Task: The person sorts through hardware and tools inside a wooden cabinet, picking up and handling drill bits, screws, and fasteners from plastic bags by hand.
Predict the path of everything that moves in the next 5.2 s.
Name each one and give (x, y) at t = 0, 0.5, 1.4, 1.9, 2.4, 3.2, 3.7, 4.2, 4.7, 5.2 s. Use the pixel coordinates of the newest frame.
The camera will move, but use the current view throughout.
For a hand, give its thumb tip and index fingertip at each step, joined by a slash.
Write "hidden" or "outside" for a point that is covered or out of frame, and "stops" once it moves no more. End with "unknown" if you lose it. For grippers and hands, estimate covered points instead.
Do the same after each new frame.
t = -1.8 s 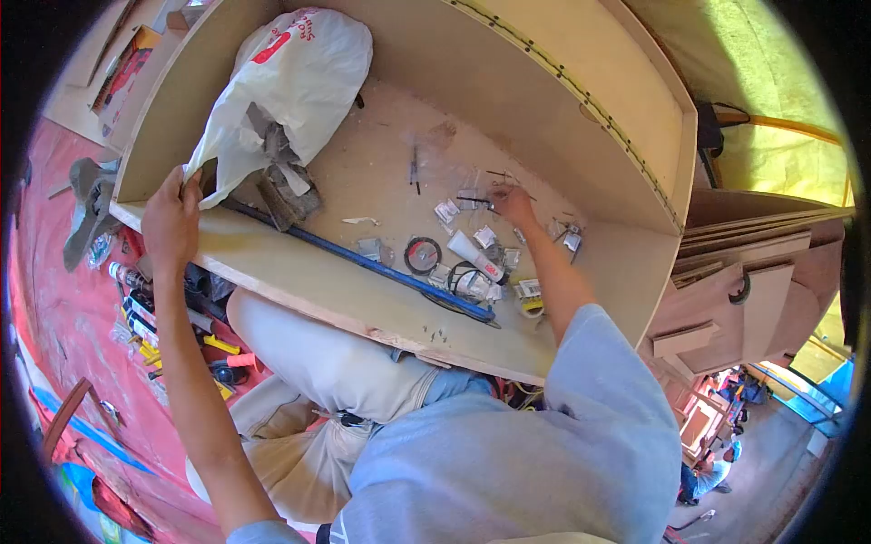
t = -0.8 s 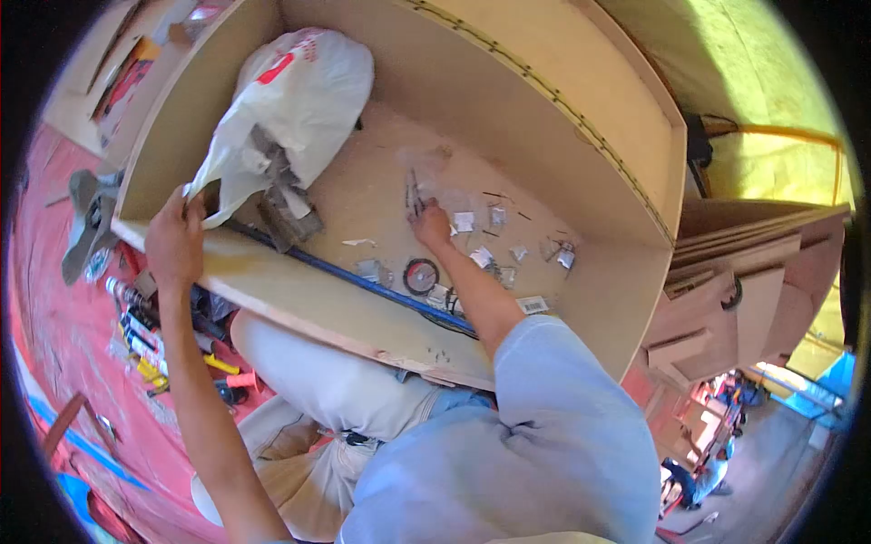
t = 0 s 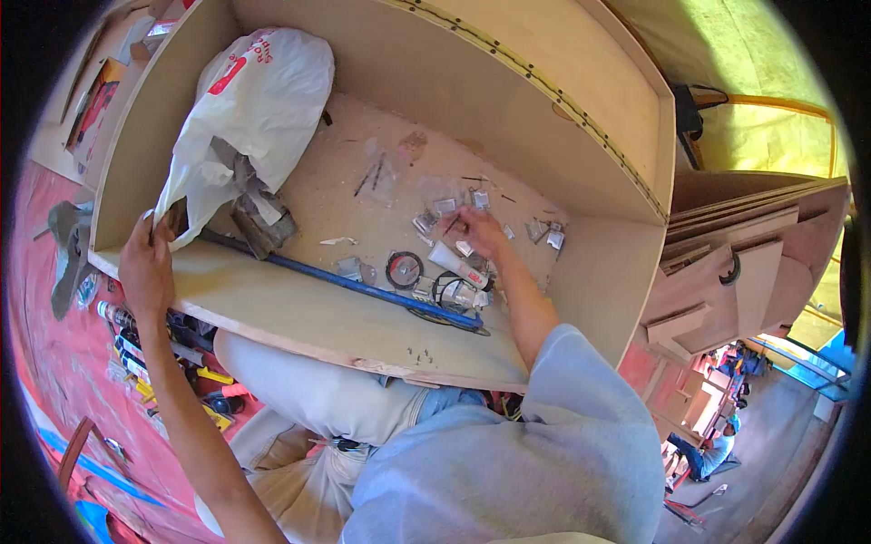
white plastic bag with red print: (259, 112) (251, 121) (216, 132) (260, 108) (179, 109) (179, 86) (162, 95) (151, 67) (216, 135) (220, 142)
dark drill bit: (452, 222) (472, 168) (386, 183) (384, 194) (370, 190) hidden hidden hidden hidden (329, 215)
left hand: (159, 223)/(158, 218) (162, 221)/(159, 219) (159, 225)/(155, 220) (171, 221)/(164, 217) (120, 32)/(132, 34) unknown
right hand: (459, 210)/(454, 212) (468, 173)/(473, 171) (385, 197)/(388, 183) (380, 208)/(388, 201) (358, 206)/(372, 208) (247, 141)/(239, 122) (236, 191)/(227, 158) outside (358, 187)/(369, 164) (315, 233)/(324, 198)

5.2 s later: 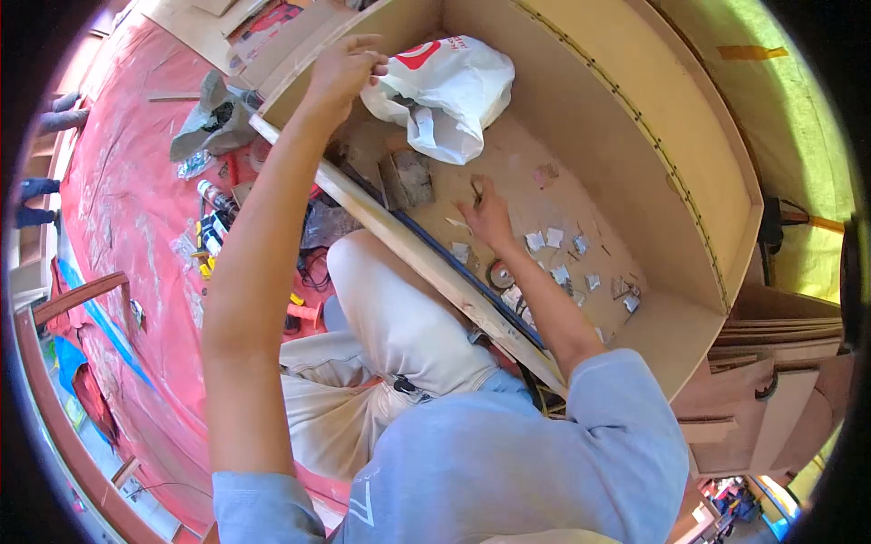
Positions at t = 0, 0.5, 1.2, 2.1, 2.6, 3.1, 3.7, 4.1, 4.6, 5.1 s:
white plastic bag with red print: (442, 92) (449, 8) (410, 34) (427, 51) stops
dark drill bit: (476, 194) hidden hidden (498, 221) (523, 201) (368, 112) (241, 147) (235, 188) (225, 206) (225, 198)
small clear plastic bag: hidden hidden hidden hidden (507, 199) (324, 183) (196, 215) (196, 243) stops
left hand: (375, 55)/(378, 41) outside (367, 136)/(358, 104) (374, 145)/(372, 139) (371, 144)/(368, 138) (302, 200)/(320, 175) (176, 233)/(178, 221) (165, 239)/(173, 213) (152, 243)/(158, 227) (150, 247)/(155, 235)
right hand: (460, 203)/(477, 180) outside/(518, 1) outside (492, 231)/(502, 221) (504, 214)/(513, 216) (329, 152)/(351, 154) (219, 159)/(222, 182) (226, 227)/(222, 222) (211, 241)/(216, 241) (210, 236)/(207, 221)

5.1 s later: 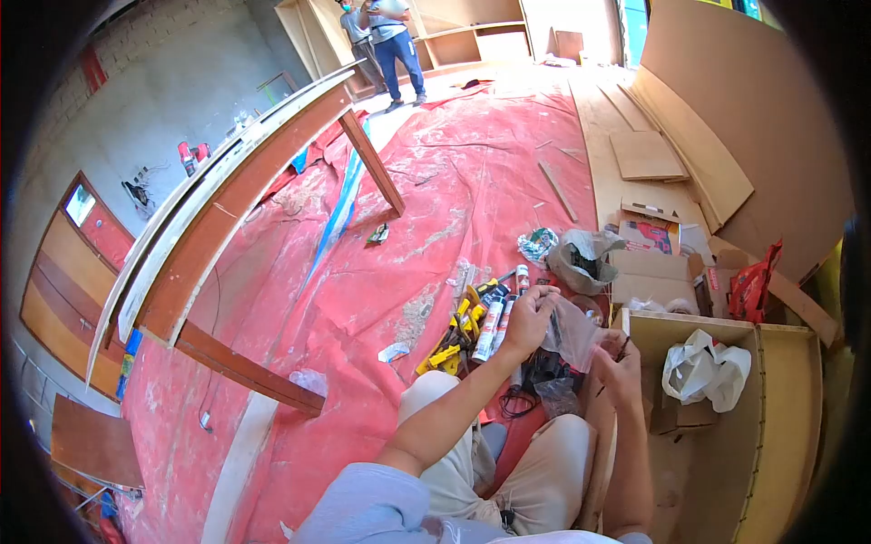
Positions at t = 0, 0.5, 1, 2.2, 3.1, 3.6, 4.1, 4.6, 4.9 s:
dark drill bit: (622, 351) (613, 355) (604, 358) hidden (656, 466) (665, 471) (664, 469) (662, 466) (668, 472)
small clear plastic bag: (574, 333) (572, 333) (580, 343) (679, 457) (664, 446) (664, 451) (671, 447) (679, 436) (681, 439)
left hand: (555, 296)/(558, 293) (556, 295)/(557, 294) (574, 319)/(578, 311) (657, 435)/(659, 425) (669, 433)/(660, 442) (655, 465)/(649, 464) (666, 457)/(659, 453) (673, 443)/(667, 437) (684, 446)/(674, 446)
right hand: (594, 350)/(600, 342) (599, 351)/(595, 342) (578, 360)/(576, 351) (680, 474)/(679, 472) (657, 463)/(656, 461) (660, 466)/(658, 463) (662, 461)/(661, 461) stops

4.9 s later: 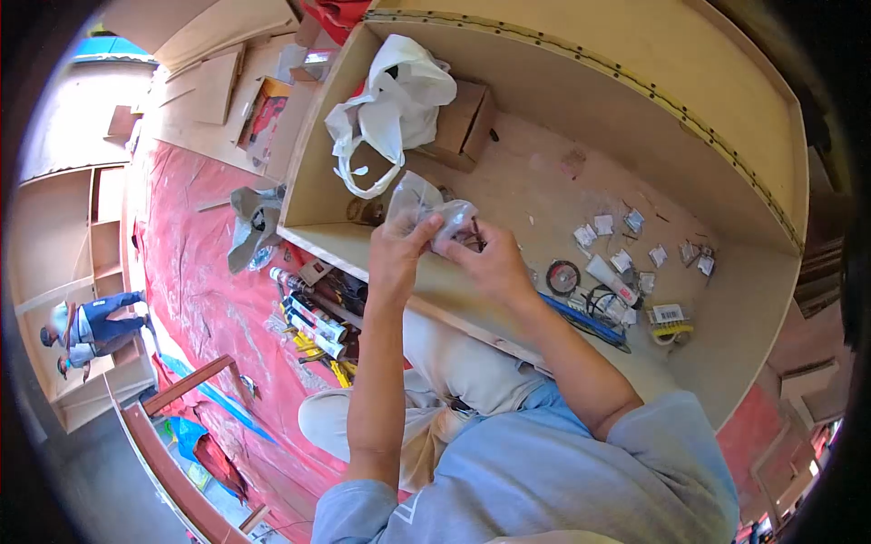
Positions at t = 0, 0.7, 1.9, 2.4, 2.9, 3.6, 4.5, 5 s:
dark drill bit: (476, 234) (477, 230) (494, 223) (493, 224) (488, 221) (485, 228) stops
bunch of drill bits: hidden hidden (408, 221) (407, 232) (439, 257) (408, 251) (406, 256) (416, 261)
left hand: (435, 214)/(437, 220) (429, 230)/(430, 235) (395, 211)/(406, 197) (433, 233)/(439, 231) (467, 257)/(462, 263) (430, 243)/(439, 248) (430, 249)/(440, 252) (438, 255)/(451, 260)
right hand: (446, 244)/(451, 240) (459, 231)/(455, 233) (459, 227)/(454, 224) (531, 185)/(481, 181) (510, 194)/(479, 174) (488, 207)/(478, 176) (482, 213)/(474, 197) (472, 222)/(466, 205)

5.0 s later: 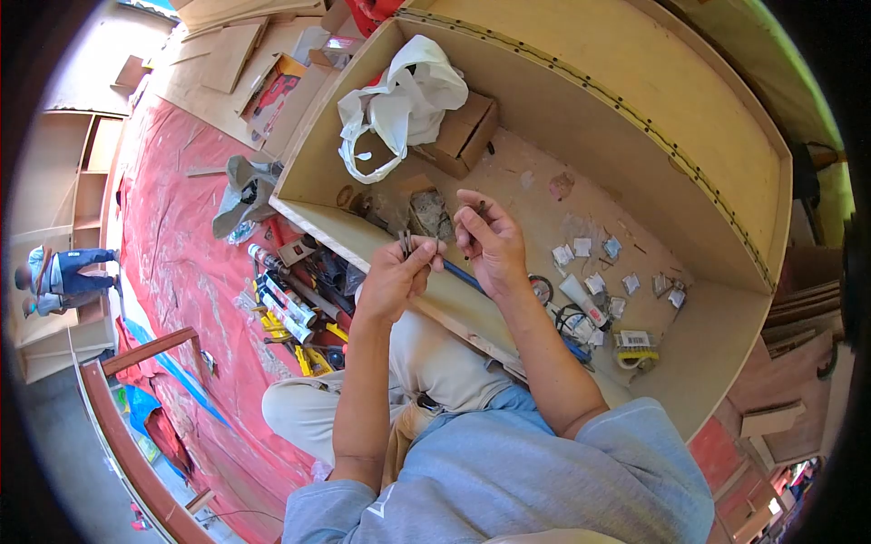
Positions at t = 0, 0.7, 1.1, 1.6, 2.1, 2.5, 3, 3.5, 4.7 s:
dark drill bit: (476, 224) (483, 217) (491, 218) (462, 239) hidden hidden hidden hidden hidden
bunch of drill bits: (407, 245) (404, 245) (414, 240) (394, 232) (396, 231) (385, 231) (361, 228) (412, 260) (407, 227)
left hand: (429, 241)/(440, 249) (404, 234)/(425, 236) (388, 218)/(421, 199) (385, 216)/(399, 203) (425, 220)/(430, 216) (414, 221)/(420, 219) (375, 214)/(382, 209) (407, 224)/(437, 238) (429, 225)/(432, 229)
right hand: (467, 214)/(463, 198) (471, 211)/(473, 208) (474, 213)/(476, 211) (469, 212)/(455, 199) (444, 233)/(452, 197) (439, 239)/(441, 209) (456, 225)/(451, 206) (453, 227)/(459, 200) (549, 298)/(551, 304)

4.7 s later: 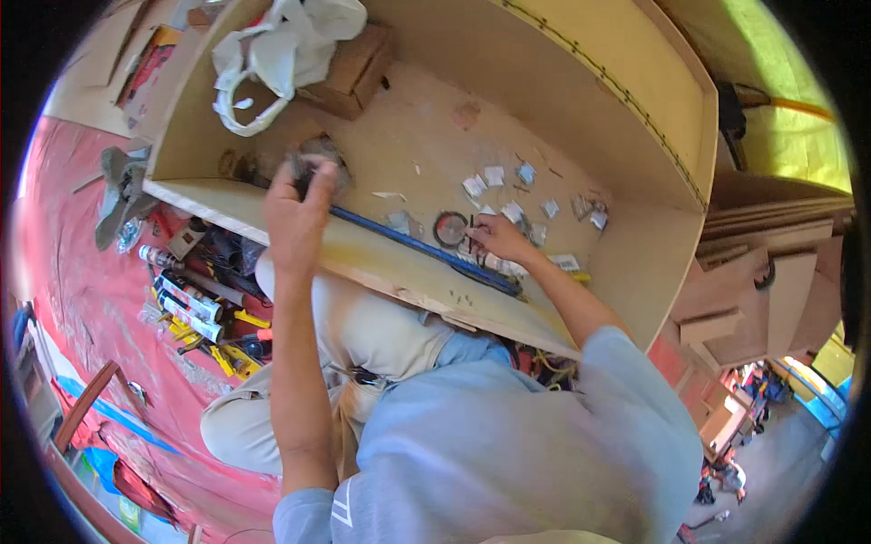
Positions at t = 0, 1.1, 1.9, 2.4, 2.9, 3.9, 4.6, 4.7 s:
bunch of drill bits: (301, 174) (354, 210) (351, 195) (307, 188) (278, 177) (321, 175) (143, 328) (130, 370)
white tube with red label: (509, 231) (509, 231) (509, 231) (509, 231) (509, 231) (509, 206) (259, 196) (179, 239)
left hand: (329, 166)/(332, 171) (393, 216)/(394, 230) (355, 181)/(369, 173) (301, 180)/(312, 149) (298, 167)/(300, 175) (336, 171)/(324, 177) (139, 308)/(159, 303) (129, 356)/(143, 345)
right hand: (470, 233)/(473, 239) (432, 177)/(424, 163) (404, 220)/(399, 191) (537, 251)/(541, 240) (524, 253)/(534, 220) (518, 247)/(507, 235) (282, 248)/(272, 205) (206, 275)/(174, 222)

